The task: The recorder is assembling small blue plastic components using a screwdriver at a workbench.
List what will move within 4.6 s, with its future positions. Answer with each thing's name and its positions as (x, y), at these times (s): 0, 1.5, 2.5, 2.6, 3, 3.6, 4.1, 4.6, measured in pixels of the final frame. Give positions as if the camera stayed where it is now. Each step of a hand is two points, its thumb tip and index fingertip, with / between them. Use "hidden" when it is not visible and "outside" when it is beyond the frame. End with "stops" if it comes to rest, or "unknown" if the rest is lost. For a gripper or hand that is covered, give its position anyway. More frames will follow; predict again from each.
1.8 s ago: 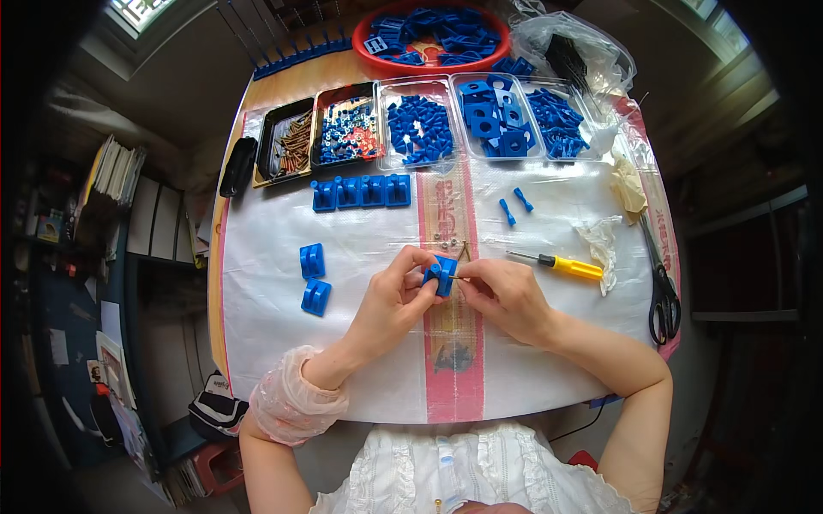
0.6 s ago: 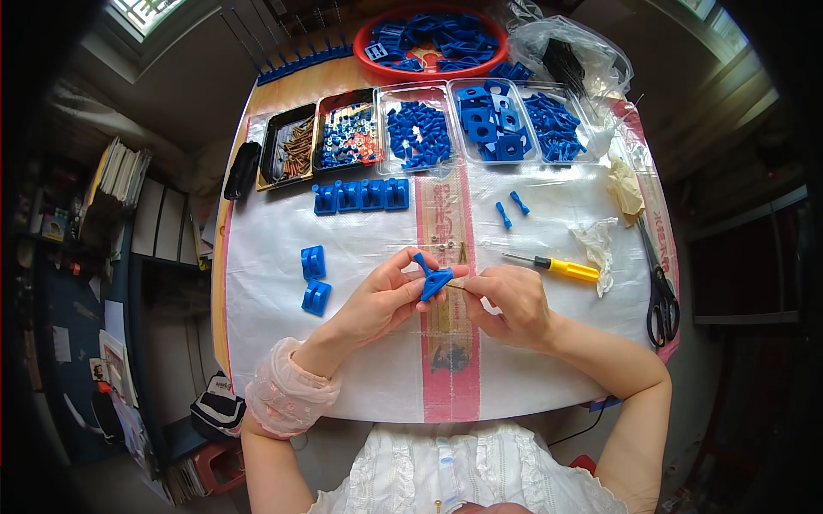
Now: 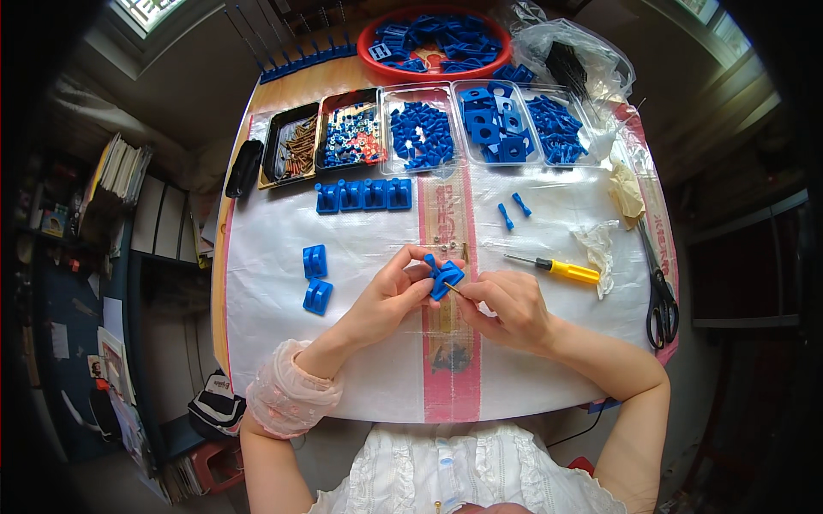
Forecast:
blue plastic bracket with lever: (445, 279) (450, 282) (447, 279) (445, 281) (446, 287) (448, 288) (448, 277) (450, 296)
left hand: (433, 280)/(439, 264) (437, 294)/(444, 277) (434, 285)/(443, 269) (433, 284)/(442, 268) (435, 286)/(446, 272) (439, 289)/(447, 272) (438, 287)/(443, 265) (444, 298)/(452, 282)
right hand: (465, 299)/(470, 296) (461, 302)/(464, 289) (469, 295)/(474, 289) (472, 290)/(478, 286) (467, 289)/(476, 283) (461, 307)/(466, 296) (463, 290)/(468, 284) (462, 300)/(470, 276)

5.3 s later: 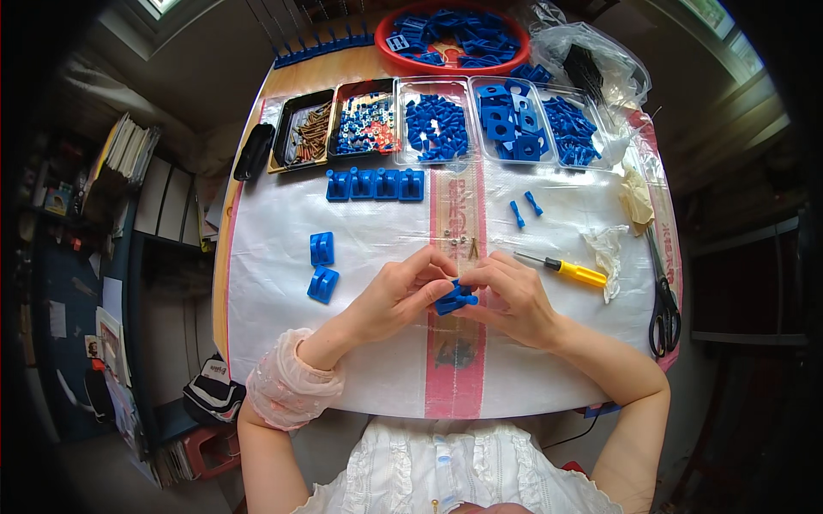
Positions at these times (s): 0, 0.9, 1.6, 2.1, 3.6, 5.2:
blue plastic bracket with lever: (455, 298) (453, 306) (455, 297) (459, 295) (429, 229) (438, 242)
yellow-handled screwdriver: (570, 270) (570, 270) (570, 270) (570, 270) (570, 270) (504, 282)
left hand: (447, 288)/(450, 278) (443, 230)/(440, 227) (447, 284)/(456, 278) (450, 295)/(459, 281) (417, 238)/(419, 223) (435, 251)/(434, 236)
right hand: (461, 309)/(466, 284) (461, 318)/(466, 295) (460, 311)/(469, 286) (462, 306)/(469, 282) (547, 261)/(554, 237) (508, 289)/(511, 272)

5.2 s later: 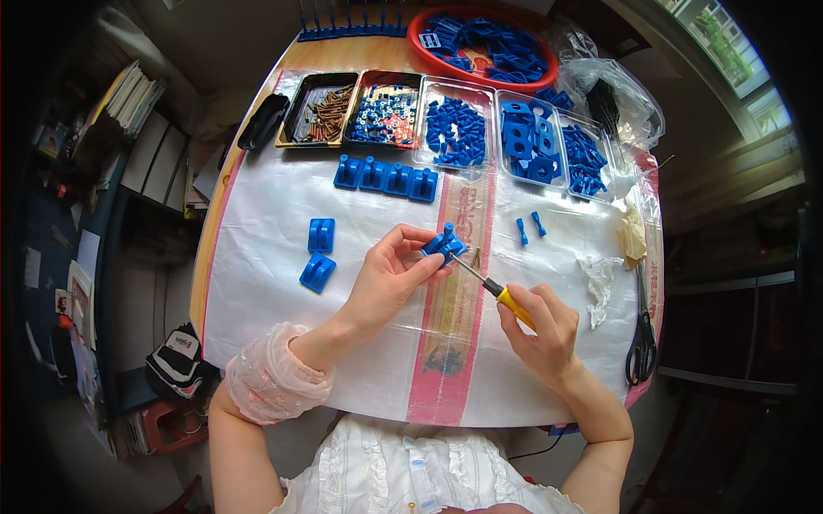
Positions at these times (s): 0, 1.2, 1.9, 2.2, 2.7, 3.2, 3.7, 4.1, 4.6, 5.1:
blue plastic bracket with lever: (444, 247) (441, 243) (435, 240) (435, 239) (430, 236) stops
yellow-handled screwdriver: (504, 296) (496, 298) (495, 293) (494, 290) (492, 284) stops
left hand: (439, 255)/(439, 240) (438, 256)/(433, 239) (434, 251)/(428, 235) (433, 251)/(427, 234) stops

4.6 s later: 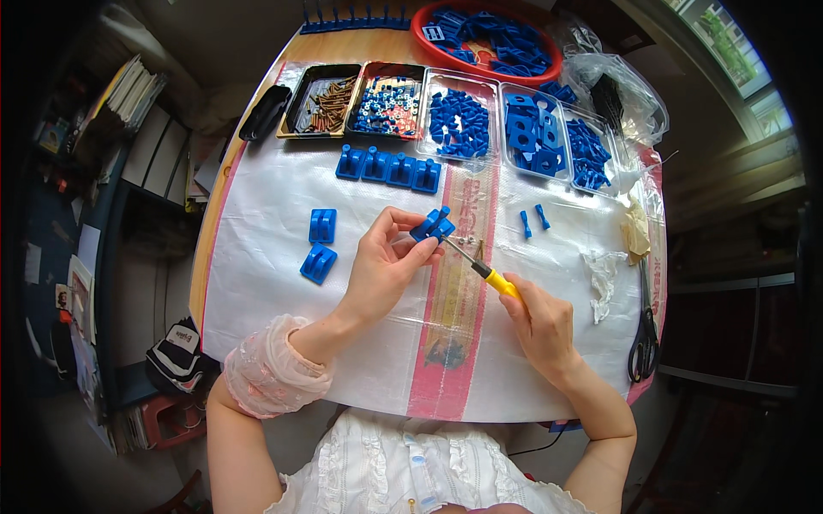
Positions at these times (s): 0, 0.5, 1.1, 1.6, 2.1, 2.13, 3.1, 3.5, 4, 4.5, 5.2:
right hand: (500, 297)/(509, 277) (501, 299)/(517, 285) (500, 299)/(512, 273) (501, 297)/(511, 273) (498, 301)/(514, 292) (498, 303)/(513, 293) (509, 292)/(511, 273) (501, 300)/(513, 281) (503, 300)/(515, 275) stops

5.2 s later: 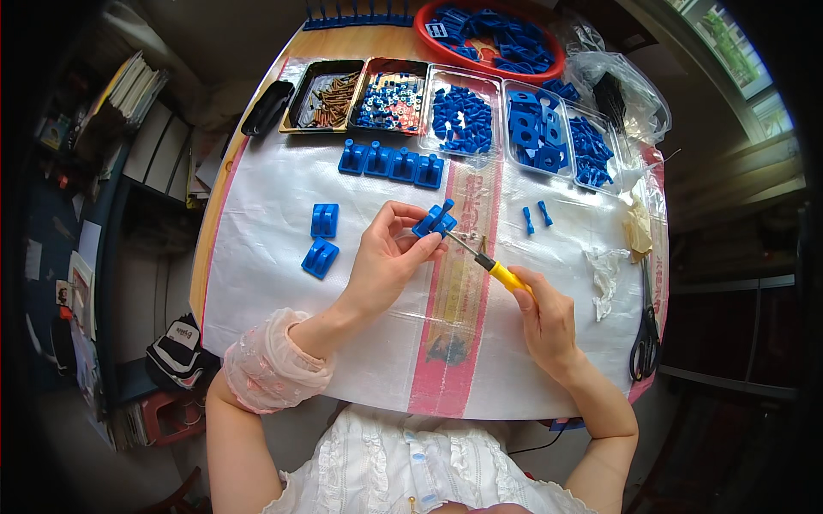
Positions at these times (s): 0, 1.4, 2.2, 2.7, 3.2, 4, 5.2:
blue plastic bracket with lever: (436, 222) (435, 227) (435, 230) (438, 233) (440, 232) (441, 238) (451, 244)
yellow-handled screwdriver: (499, 271) (500, 274) (504, 273) (505, 274) (506, 275) (508, 274) (520, 284)
left hand: (436, 233)/(427, 216) (442, 240)/(427, 220) (447, 243)/(430, 220) (450, 251)/(447, 214) (449, 254)/(450, 237) (444, 251)/(452, 218) (450, 257)/(465, 244)
right hand: (510, 291)/(516, 268) (506, 292)/(520, 281) (510, 290)/(517, 279) (512, 289)/(516, 274) (507, 294)/(520, 270) (508, 293)/(521, 270) (523, 295)/(536, 284)

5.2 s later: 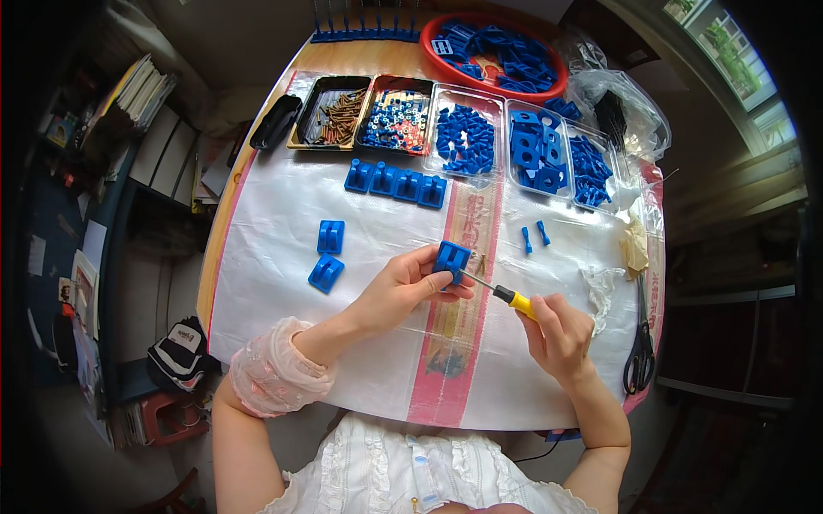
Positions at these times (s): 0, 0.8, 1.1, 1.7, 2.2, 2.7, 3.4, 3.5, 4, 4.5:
left hand: (450, 275)/(465, 262) (448, 264)/(461, 259) (445, 265)/(460, 262) (435, 259)/(453, 256) (428, 245)/(458, 257) stops

